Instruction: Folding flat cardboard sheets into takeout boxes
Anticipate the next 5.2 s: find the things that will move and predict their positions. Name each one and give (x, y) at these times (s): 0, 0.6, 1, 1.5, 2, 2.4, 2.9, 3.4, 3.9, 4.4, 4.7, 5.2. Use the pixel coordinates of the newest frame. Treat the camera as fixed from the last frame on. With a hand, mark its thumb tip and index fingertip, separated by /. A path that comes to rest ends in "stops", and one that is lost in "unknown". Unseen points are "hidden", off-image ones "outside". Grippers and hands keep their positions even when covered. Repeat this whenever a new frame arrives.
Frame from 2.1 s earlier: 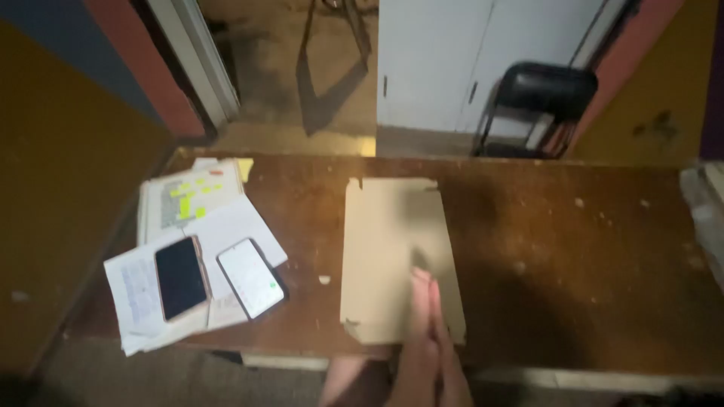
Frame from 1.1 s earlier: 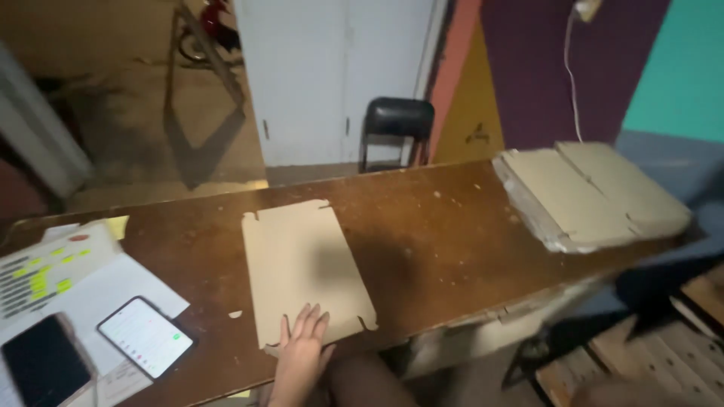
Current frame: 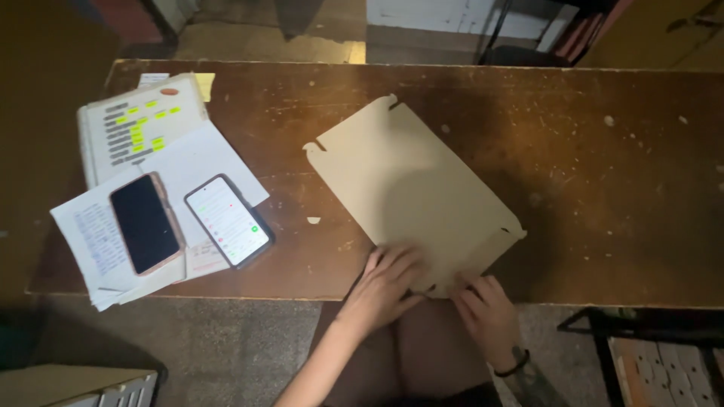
brown cardboard box blank: (413, 198) (418, 200) (417, 228) (428, 226) (423, 224) (419, 212) (449, 223) (445, 216) (442, 209) (413, 195) (417, 226) (421, 224)
left hand: (421, 301)/(425, 268) (427, 301)/(437, 268) (472, 302)/(476, 300) (382, 274)/(368, 267) (399, 248)/(406, 221) (350, 277)/(347, 271) (415, 331)/(432, 277) (411, 311)/(427, 285) (403, 288)/(401, 280) (425, 301)/(430, 292) (449, 331)/(452, 302) (437, 301)/(440, 274)
right hand: (451, 294)/(454, 291) (467, 302)/(461, 300) (494, 314)/(497, 286) (486, 288)/(489, 284) (415, 295)/(416, 257) (482, 261)/(473, 235) (469, 335)/(465, 314) (493, 292)/(513, 284) (457, 298)/(466, 294) (478, 276)/(474, 261) (480, 326)/(473, 306) (496, 306)/(515, 294)

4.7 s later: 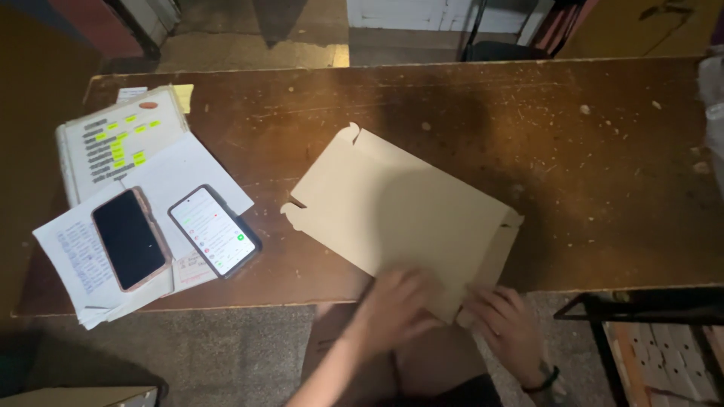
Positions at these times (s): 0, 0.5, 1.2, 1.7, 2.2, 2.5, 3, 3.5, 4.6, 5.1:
brown cardboard box blank: (403, 223) (405, 221) (416, 230) (423, 223) (425, 233) (425, 232) (412, 229) (397, 207) (383, 195) (389, 194)
left hand: (440, 325)/(442, 296) (428, 296)/(429, 269) (351, 272)/(344, 269) (337, 264)/(327, 249) (326, 263)/(310, 255) (322, 274)/(333, 253) (342, 275)/(367, 241) (406, 285)/(407, 287) (443, 257)/(429, 260) (415, 269)/(408, 245)
right hand: (471, 318)/(464, 299) (486, 297)/(504, 284) (477, 293)/(478, 281) (486, 292)/(484, 284) (419, 302)/(393, 288) (416, 304)/(391, 288) (463, 318)/(463, 294) (464, 302)/(462, 296) (456, 272)/(456, 273) (458, 260)/(464, 250)

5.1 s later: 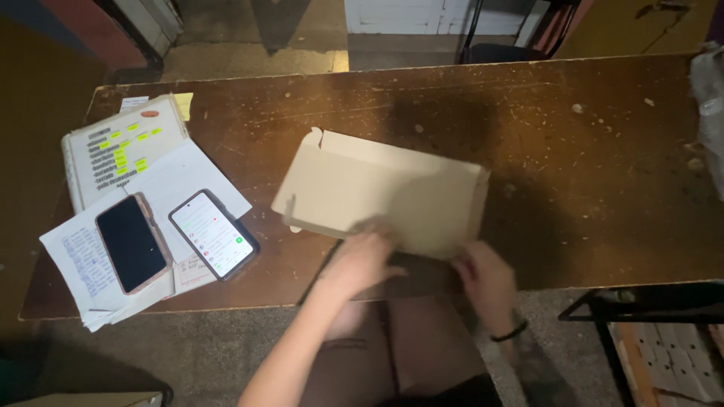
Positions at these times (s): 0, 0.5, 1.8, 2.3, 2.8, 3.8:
left hand: (410, 269)/(403, 246) (431, 274)/(430, 269) (407, 277)/(407, 277) (395, 285)/(401, 282) (424, 302)/(434, 285) (445, 260)/(445, 259)
right hand: (454, 260)/(459, 250) (438, 289)/(436, 260) (431, 288)/(430, 284) (438, 276)/(441, 274) (437, 299)/(427, 274) (454, 272)/(451, 270)

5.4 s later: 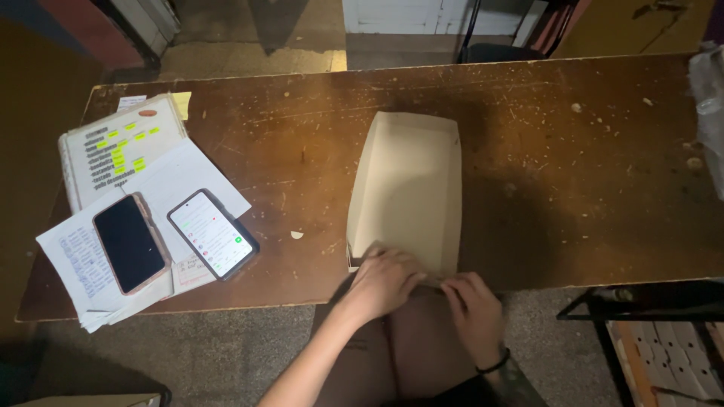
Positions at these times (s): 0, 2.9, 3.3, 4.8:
brown cardboard box blank: (407, 194) hidden hidden (329, 149)
brown cardboard box blank with side notches: hidden outside outside (582, 189)
right hand: (444, 288)/(445, 284) outside outside (506, 250)/(503, 235)

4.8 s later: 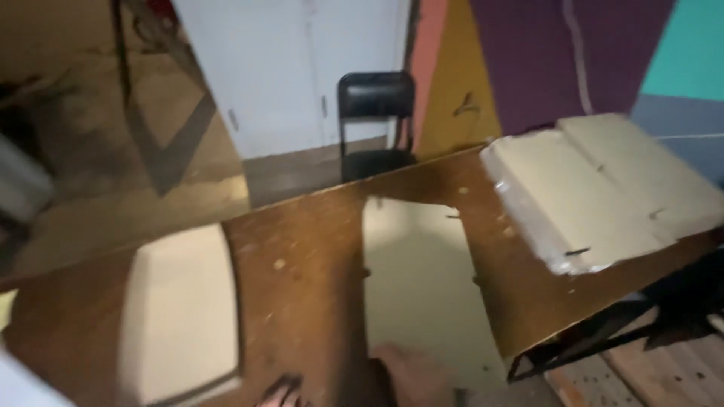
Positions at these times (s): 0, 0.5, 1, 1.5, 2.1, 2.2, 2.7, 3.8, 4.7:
brown cardboard box blank with side notches: (424, 292) (321, 337) (326, 345) (295, 321) (336, 338) (336, 336) (335, 325) (326, 339) (308, 356)
left hand: (306, 402)/(296, 385) outside outside outside outside outside outside/(308, 390) outside outside
right hand: (377, 376)/(374, 357) outside outside outside/(407, 379) outside outside (375, 406)/(387, 379) outside outside

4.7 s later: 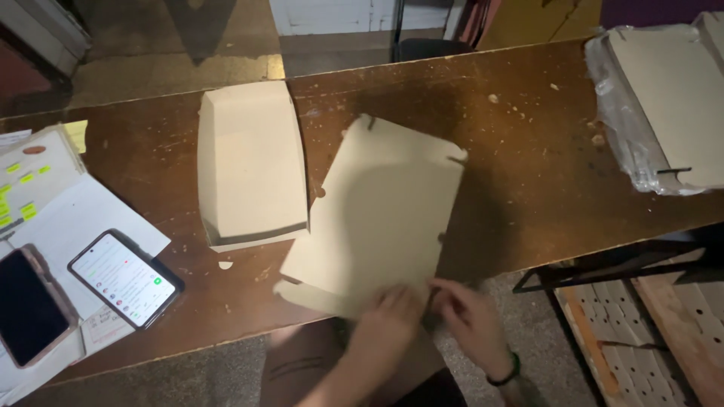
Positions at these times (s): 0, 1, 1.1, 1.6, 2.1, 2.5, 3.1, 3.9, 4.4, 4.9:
brown cardboard box blank with side notches: (378, 217) (359, 235) (360, 233) (359, 235) (358, 237) (359, 237) (443, 258) (379, 219) (372, 206) (370, 215)
left hand: (410, 319)/(414, 300) (328, 298)/(319, 301) (329, 283)/(322, 281) (346, 292)/(346, 254) (306, 301)/(298, 273) (337, 298)/(334, 306) (394, 310)/(399, 305) (354, 322)/(351, 323) (352, 289)/(333, 281) (334, 318)/(337, 323)
right hand: (446, 304)/(429, 279) (415, 275)/(411, 266) (411, 266)/(408, 256) (366, 303)/(370, 255) (466, 290)/(461, 252) (468, 254)/(476, 250) (569, 311)/(540, 289) (402, 315)/(398, 302) (401, 278)/(414, 262) (407, 304)/(401, 303)

